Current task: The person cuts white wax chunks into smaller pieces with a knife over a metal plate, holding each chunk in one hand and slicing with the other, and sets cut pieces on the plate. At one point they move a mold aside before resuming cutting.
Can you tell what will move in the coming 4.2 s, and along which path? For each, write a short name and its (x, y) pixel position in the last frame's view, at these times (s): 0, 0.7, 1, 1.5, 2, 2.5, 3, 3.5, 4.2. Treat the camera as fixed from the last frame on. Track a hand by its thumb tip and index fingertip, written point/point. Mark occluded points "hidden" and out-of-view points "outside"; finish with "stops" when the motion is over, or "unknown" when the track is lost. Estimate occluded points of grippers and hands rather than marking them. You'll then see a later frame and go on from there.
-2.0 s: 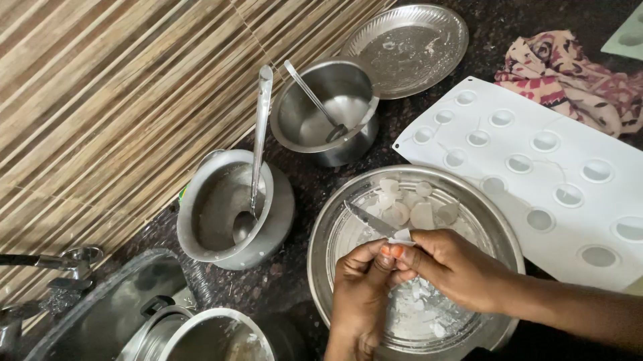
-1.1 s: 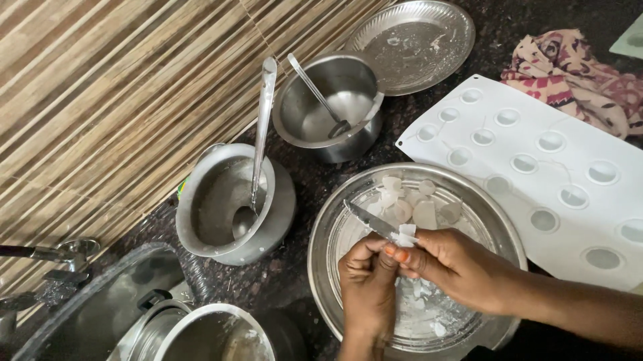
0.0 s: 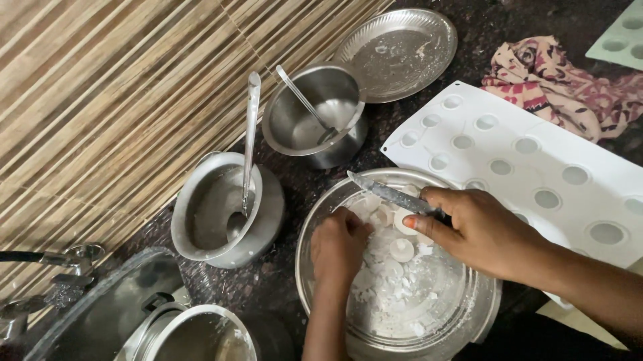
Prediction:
small knife with blue handle: (410, 203) (385, 240) (384, 233) (417, 212) (383, 243) (386, 219) (393, 226) (379, 243) (386, 221)
left hand: (369, 228)/(357, 227) (386, 255)/(386, 254) (361, 234)/(364, 215) (364, 218)/(364, 209) (395, 275)/(397, 269) (352, 263)/(371, 235) (371, 252)/(373, 251) (380, 260)/(386, 261) (364, 287)/(354, 262)
right hand: (405, 224)/(433, 228) (385, 260)/(399, 259) (393, 250)/(413, 246) (402, 245)/(428, 238) (385, 264)/(412, 269) (391, 233)/(417, 239) (389, 256)/(405, 237) (381, 262)/(399, 258) (378, 254)/(398, 230)

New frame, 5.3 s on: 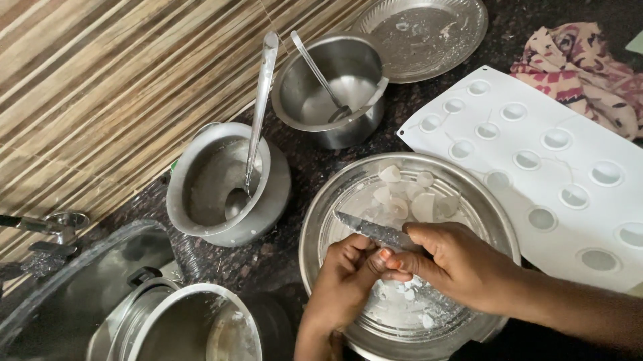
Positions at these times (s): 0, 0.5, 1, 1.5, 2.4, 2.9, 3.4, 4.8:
small knife with blue handle: (397, 238) (398, 232) (398, 229) (397, 224) (398, 230) (396, 236) (404, 218) (401, 216)
rounded white wax chunk: (394, 249) (396, 248) (399, 243) (393, 239) (393, 242) (394, 244) (400, 239) (397, 235)
left hand: (390, 251)/(399, 249) (386, 247)/(400, 258) (383, 240)/(397, 243) (382, 242)/(384, 233) (381, 250)/(383, 232) (384, 245)/(395, 237) (387, 242)/(397, 224) (387, 239)/(396, 217)
right hand: (391, 262)/(388, 257) (392, 265)/(393, 258) (396, 254)/(395, 252) (393, 256)/(389, 246) (394, 257)/(383, 256) (396, 257)/(381, 258) (395, 257)/(389, 236) (392, 254)/(380, 228)

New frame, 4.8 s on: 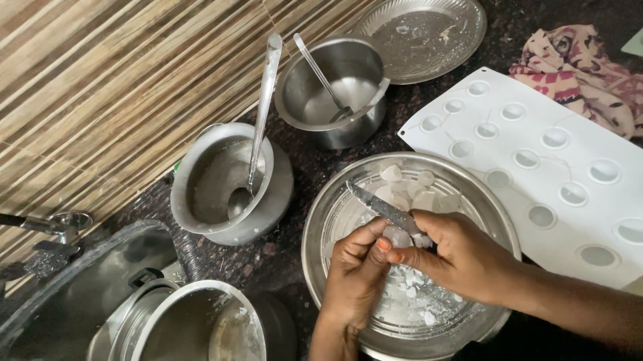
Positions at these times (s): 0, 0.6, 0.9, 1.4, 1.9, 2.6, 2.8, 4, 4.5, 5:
small knife with blue handle: (401, 219) (401, 219) (398, 222) (401, 216) (400, 224) (397, 231) (393, 237) (395, 220) stops
left hand: (387, 241)/(395, 220) (385, 239)/(394, 225) (384, 240)/(396, 232) (383, 238)/(401, 229) (383, 242)/(388, 230) (386, 248)/(385, 235) (387, 241)/(396, 235) (392, 234)/(389, 223) (392, 235)/(391, 223) (373, 230)/(378, 231)
right hand: (392, 257)/(379, 231) (394, 254)/(384, 242) (391, 258)/(385, 239) (390, 264)/(406, 239) (395, 255)/(389, 242) (399, 256)/(389, 261) (396, 259)/(396, 273) (392, 243)/(392, 244) (394, 242)/(389, 246) (391, 259)/(413, 230)

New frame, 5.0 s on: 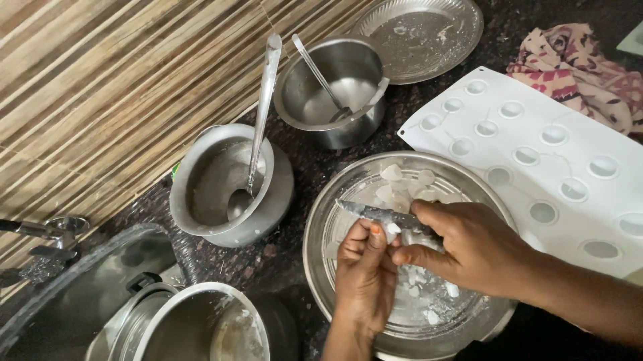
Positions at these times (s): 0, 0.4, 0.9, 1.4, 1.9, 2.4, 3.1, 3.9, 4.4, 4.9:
small knife with blue handle: (402, 220) (389, 207) (396, 227) (408, 235) (403, 237) (396, 224) (400, 221) (393, 223) (401, 228) (401, 231)
rounded white wax chunk: (389, 232) (383, 231) (384, 244) (407, 258) (397, 250) (387, 239) (396, 239) (385, 233) (396, 249) (398, 248)
left hand: (376, 227)/(381, 228) (381, 232)/(384, 213) (384, 243)/(391, 241) (405, 269)/(408, 249) (398, 255)/(400, 249) (395, 248)/(380, 230) (395, 249)/(393, 227) (387, 242)/(377, 225) (392, 259)/(389, 235) (392, 258)/(391, 235)
right hand: (394, 255)/(416, 227) (404, 214)/(417, 219) (393, 276)/(411, 241) (410, 282)/(411, 270) (402, 262)/(394, 259) (406, 236)/(409, 262) (396, 253)/(377, 239) (405, 234)/(417, 266) (395, 271)/(388, 253) (396, 264)/(391, 249)

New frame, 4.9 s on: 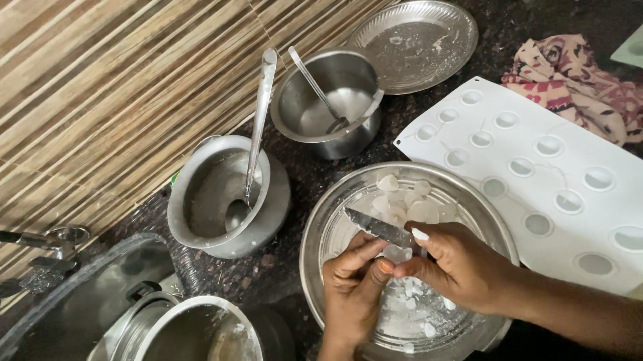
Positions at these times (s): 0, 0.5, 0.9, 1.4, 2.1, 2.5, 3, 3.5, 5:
rounded white wax chunk: (397, 254) (382, 246) (382, 240) (397, 249) (387, 254) (373, 240) (390, 265) (398, 267) (373, 239)
left hand: (391, 264)/(390, 241) (382, 256)/(377, 241) (396, 252)/(372, 235) (392, 259)/(389, 234) (392, 257)/(389, 253) (375, 250)/(364, 232) (379, 272)/(384, 256) (384, 264)/(396, 253) (379, 249)/(375, 234)
right hand: (395, 270)/(390, 254) (391, 254)/(386, 267) (403, 232)/(428, 277) (394, 268)/(377, 247) (395, 262)/(395, 261) (401, 251)/(401, 256) (390, 290)/(401, 271) (397, 296)/(389, 268) (412, 228)/(422, 250)

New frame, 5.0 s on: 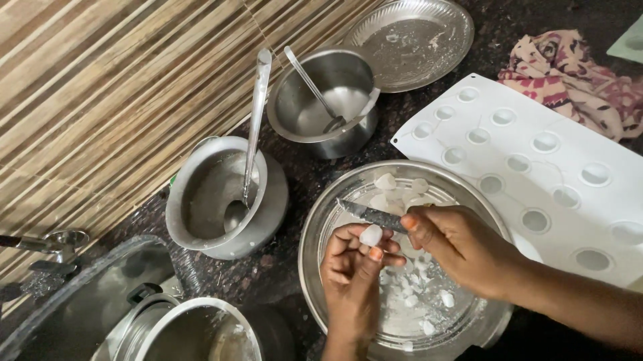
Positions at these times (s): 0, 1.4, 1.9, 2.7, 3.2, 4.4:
small knife with blue handle: (393, 222) (399, 226) (396, 235) (384, 243) (390, 236) (395, 230)
rounded white wax chunk: (371, 236) (387, 246) (392, 251) (379, 256) (366, 230) (393, 250)
left hand: (377, 246)/(373, 231) (364, 239)/(385, 235) (382, 251)/(386, 245) (378, 264)/(371, 251) (358, 240)/(361, 218) (388, 259)/(395, 239)
right hand: (409, 224)/(420, 246) (387, 276)/(391, 241) (389, 272)/(416, 249) (385, 259)/(389, 267) (404, 227)/(413, 243) (393, 265)/(402, 264)

